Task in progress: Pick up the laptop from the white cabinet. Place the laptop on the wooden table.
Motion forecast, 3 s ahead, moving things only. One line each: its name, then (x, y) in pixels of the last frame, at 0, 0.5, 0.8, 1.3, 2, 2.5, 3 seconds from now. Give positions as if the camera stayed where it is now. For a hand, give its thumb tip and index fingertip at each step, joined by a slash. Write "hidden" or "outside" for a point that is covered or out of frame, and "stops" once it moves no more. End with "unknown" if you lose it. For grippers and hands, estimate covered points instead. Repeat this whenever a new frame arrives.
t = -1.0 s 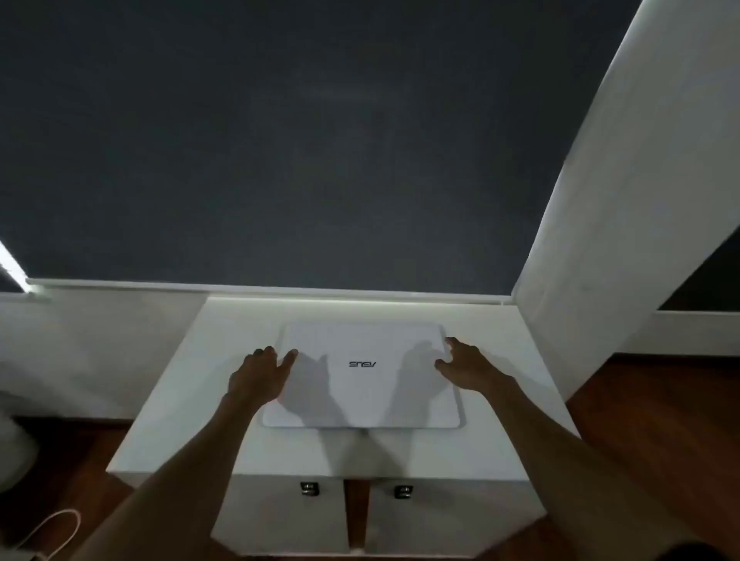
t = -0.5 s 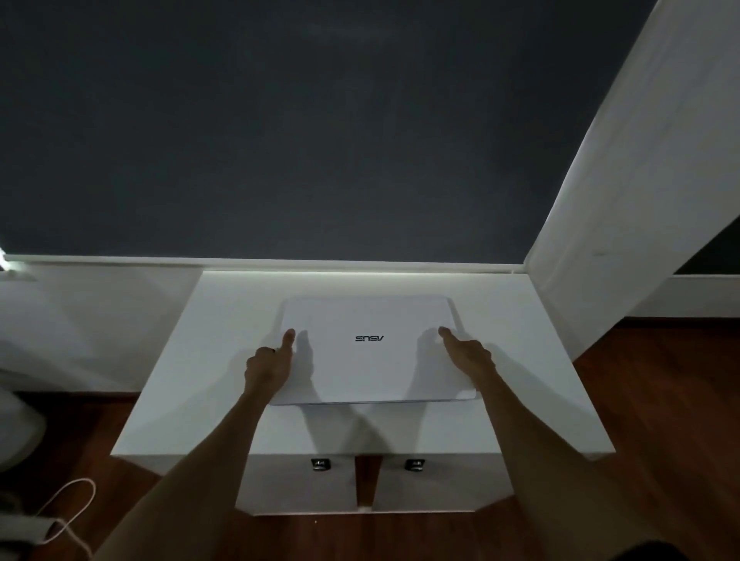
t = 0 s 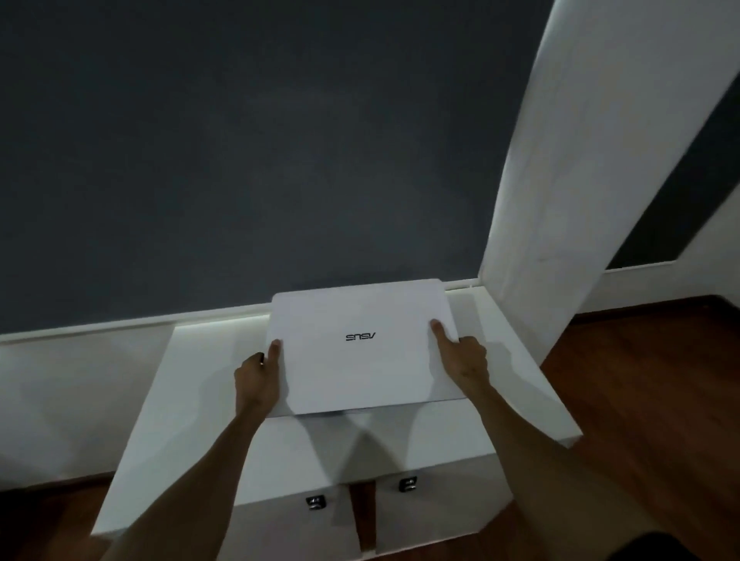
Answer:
white ASUS laptop: (362, 346) (572, 290) outside outside outside outside outside
left hand: (274, 342)/(277, 377) (461, 255)/(451, 282) (721, 301)/(691, 342) outside outside outside outside
right hand: (437, 321)/(451, 349) (720, 290)/(685, 333) outside unknown

